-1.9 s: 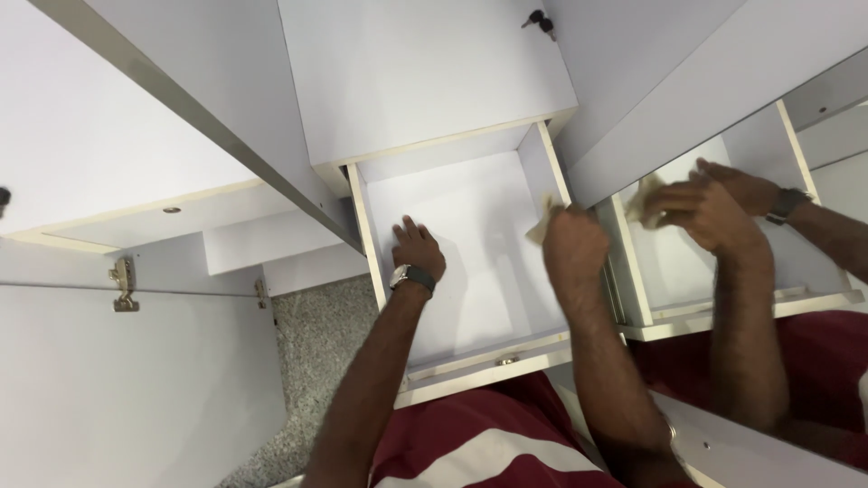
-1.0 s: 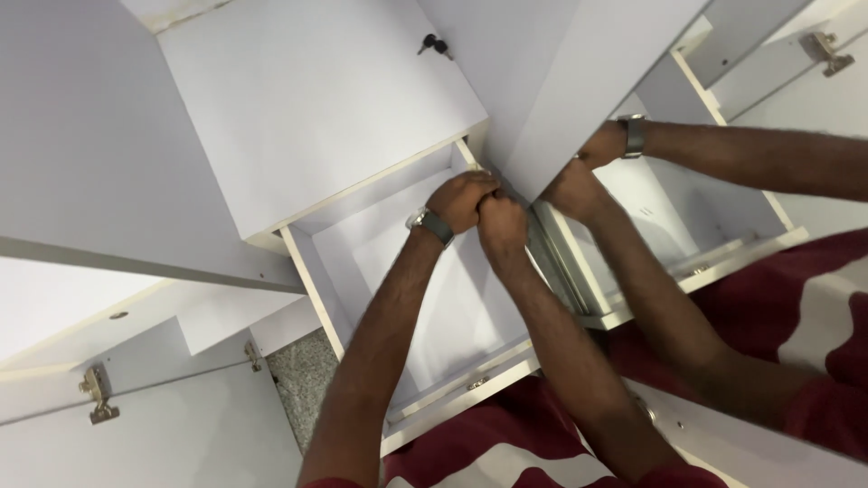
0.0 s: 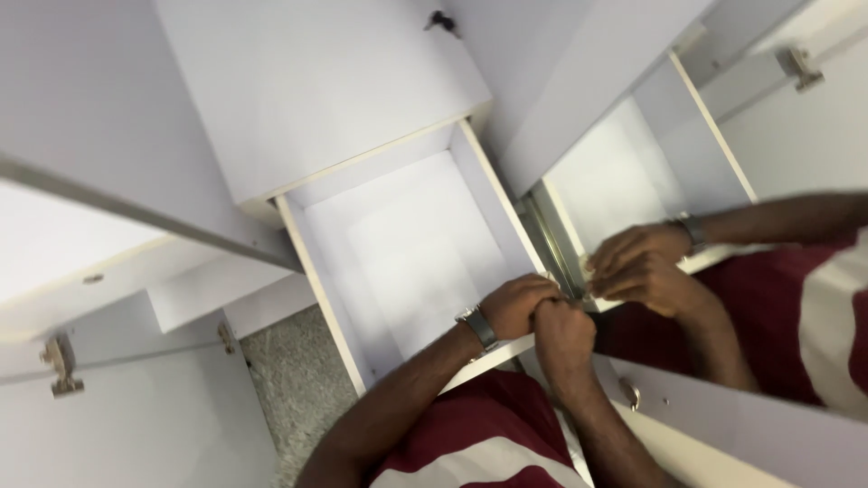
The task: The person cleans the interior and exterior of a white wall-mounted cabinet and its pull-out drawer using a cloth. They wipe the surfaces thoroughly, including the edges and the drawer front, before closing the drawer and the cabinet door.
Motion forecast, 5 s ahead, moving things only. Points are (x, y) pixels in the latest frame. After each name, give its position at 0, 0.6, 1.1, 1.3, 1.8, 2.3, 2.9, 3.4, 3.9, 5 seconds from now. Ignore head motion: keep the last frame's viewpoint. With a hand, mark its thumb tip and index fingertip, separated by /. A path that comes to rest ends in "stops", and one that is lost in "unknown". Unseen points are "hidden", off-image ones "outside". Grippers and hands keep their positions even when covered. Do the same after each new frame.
small beige cloth: hidden (463, 306) (385, 233) (396, 215) (421, 192) (375, 233) (341, 218) (349, 275) hidden hidden
left hand: (549, 318)/(563, 300) (419, 292)/(411, 279) (416, 260)/(389, 265) (407, 261)/(374, 260) (384, 264)/(378, 263) (415, 264)/(393, 237) (375, 237)/(351, 222) (382, 285)/(376, 288) (411, 324)/(400, 315) (414, 374)/(408, 373)
right hand: (552, 315)/(552, 319) (449, 297)/(444, 284) (400, 231)/(404, 223) (419, 217)/(423, 201) (414, 214)/(420, 205) (409, 267)/(396, 235) (368, 248)/(354, 221) (376, 285)/(369, 281) (405, 325)/(402, 317) (420, 363)/(419, 364)

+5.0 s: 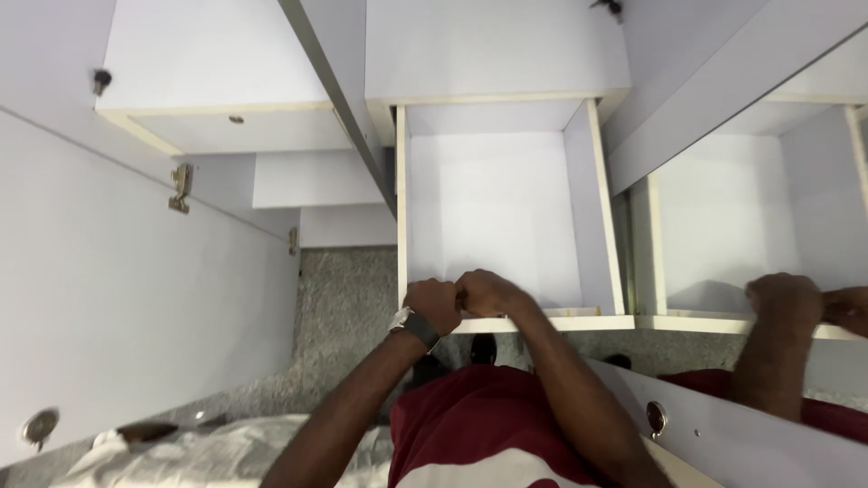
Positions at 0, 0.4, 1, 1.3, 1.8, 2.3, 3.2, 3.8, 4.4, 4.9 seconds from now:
small beige cloth: hidden hidden (387, 183) (392, 203) (391, 296) hidden hidden (430, 305) (373, 309) (454, 289)
left hand: (456, 306)/(449, 305) (464, 316)/(454, 306) (389, 217)/(382, 186) (396, 218)/(391, 207) (398, 315)/(394, 304) (446, 245)/(443, 244) (455, 289)/(442, 286) (435, 297)/(423, 300) (369, 323)/(367, 309) (447, 311)/(450, 301)
right hand: (462, 304)/(459, 307) (465, 312)/(465, 310) (405, 200)/(399, 185) (396, 223)/(394, 217) (400, 318)/(400, 308) (451, 248)/(450, 241) (455, 294)/(457, 284) (439, 294)/(438, 293) (382, 323)/(385, 310) (458, 306)/(455, 293)

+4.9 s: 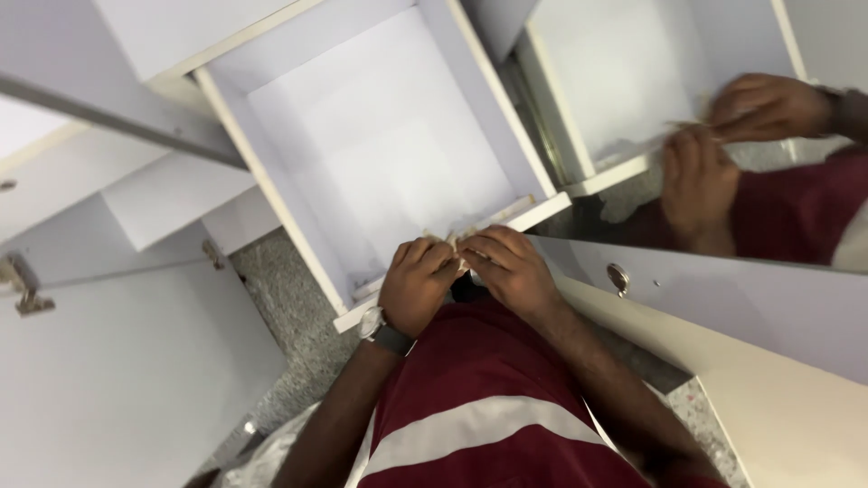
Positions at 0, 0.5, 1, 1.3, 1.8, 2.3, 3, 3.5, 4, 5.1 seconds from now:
small beige cloth: (457, 248) (523, 175) (491, 216) (480, 229) (520, 212) (538, 213) (560, 214) (451, 271) (445, 262) (477, 292)
left hand: (460, 275)/(458, 262) (516, 201)/(514, 192) (472, 251)/(474, 246) (475, 261)/(473, 260) (517, 196)/(524, 193) (559, 201)/(558, 194) (545, 219)/(546, 225) (429, 269)/(427, 272) (417, 242)/(451, 244) (463, 298)/(465, 281)
right hand: (469, 264)/(460, 254) (529, 200)/(525, 175) (493, 250)/(486, 228) (491, 263)/(478, 241) (553, 208)/(542, 193) (579, 205)/(558, 184) (601, 186)/(577, 171) (601, 180)/(582, 173) (458, 241)/(443, 231) (484, 301)/(468, 279)

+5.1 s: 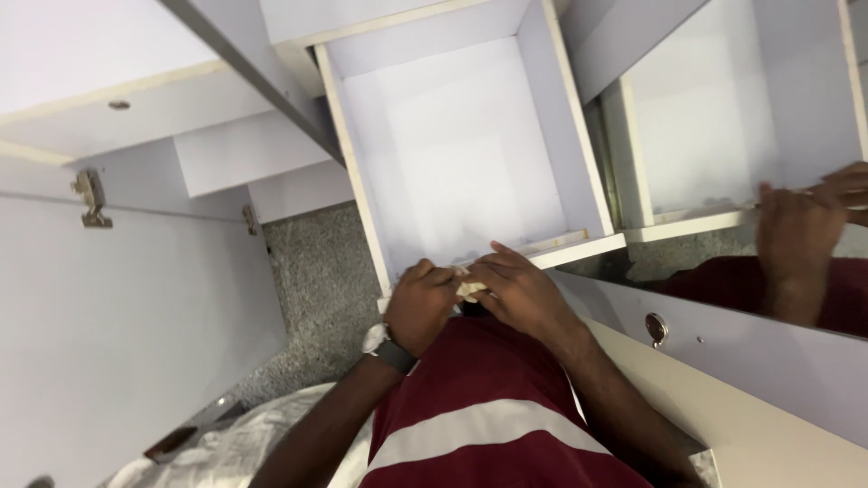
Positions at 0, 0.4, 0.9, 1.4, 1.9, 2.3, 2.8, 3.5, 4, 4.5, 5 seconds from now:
small beige cloth: (469, 287) (509, 264) (510, 227) (385, 26) outside outside outside (452, 130) (430, 204) (442, 195) (371, 260)
left hand: (455, 292)/(460, 276) (496, 276)/(498, 272) (507, 240)/(495, 226) (382, 33)/(391, 23) outside outside (388, 22)/(386, 24) (434, 160)/(441, 160) (417, 185)/(413, 189) (417, 190)/(418, 184) (346, 277)/(355, 277)
right hand: (474, 298)/(464, 272) (520, 278)/(511, 261) (517, 232)/(515, 214) (414, 43)/(397, 25) outside outside (394, 12)/outside (455, 147)/(465, 130) (442, 183)/(442, 178) (463, 209)/(462, 188) (392, 266)/(389, 258)

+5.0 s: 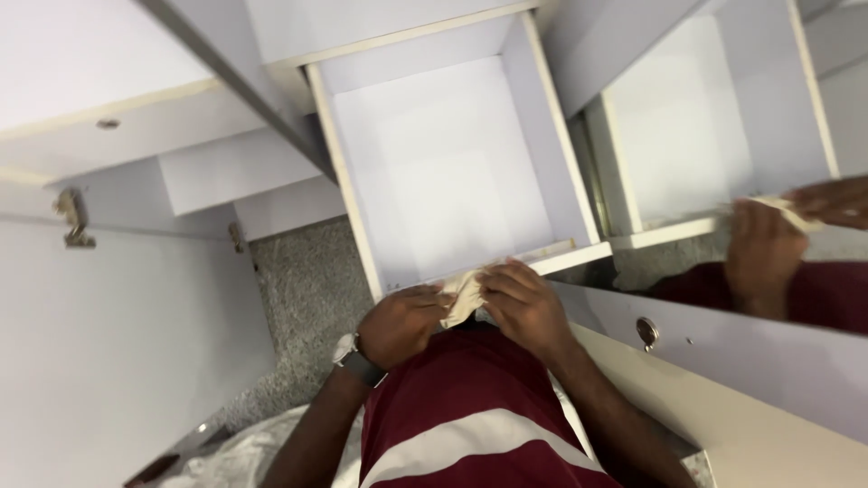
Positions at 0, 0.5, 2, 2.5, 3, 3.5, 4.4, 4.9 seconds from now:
small beige cloth: (462, 296) (392, 306) (463, 312) (417, 237) (408, 190) (391, 132) (383, 126) (388, 151)
white pull-out drawer: (450, 156) (450, 156) (468, 150) (464, 128) (434, 80) (421, 52) (409, 56) (409, 56)
left hand: (437, 314)/(445, 313) (393, 338)/(394, 320) (434, 303)/(402, 264) (407, 254)/(355, 218) (400, 204)/(350, 155) (388, 148)/(332, 103) (373, 142)/(323, 103) (379, 160)/(377, 139)
right hand: (485, 301)/(483, 294) (411, 325)/(407, 326) (536, 245)/(582, 207) (501, 198)/(558, 157) (492, 146)/(534, 106) (466, 104)/(513, 49) (401, 125)/(413, 109) (389, 135)/(382, 128)

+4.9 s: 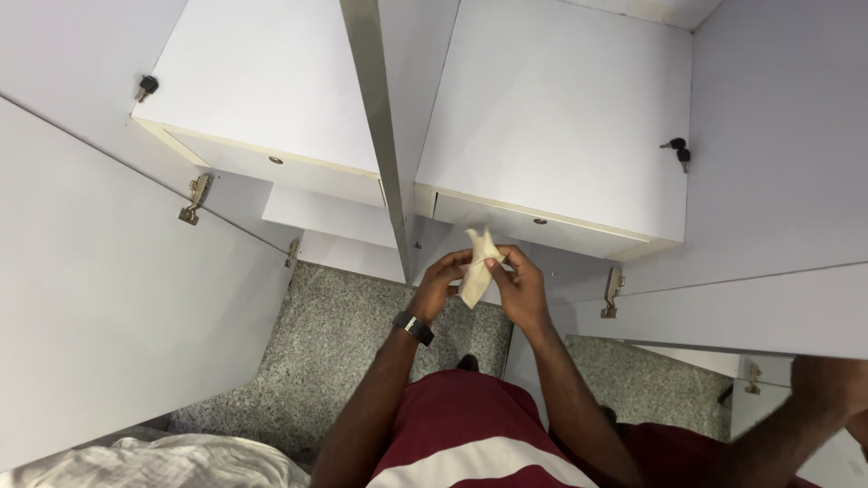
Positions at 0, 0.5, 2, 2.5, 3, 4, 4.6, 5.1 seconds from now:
small beige cloth: (477, 267) (468, 245) (500, 219) (544, 199) (545, 230) (569, 213) (424, 304) (372, 380)
left hand: (465, 269)/(470, 250) (462, 248)/(455, 241) (525, 264)/(494, 212) (549, 251)/(541, 204) (533, 263)/(526, 226) (500, 279)/(507, 275) (396, 362)/(383, 328) (364, 381)/(369, 371)
right hand: (490, 260)/(486, 251) (488, 245)/(486, 232) (486, 241)/(498, 214) (515, 225)/(542, 203) (513, 249)/(552, 228) (550, 233)/(562, 207) (429, 299)/(423, 291) (363, 379)/(351, 369)

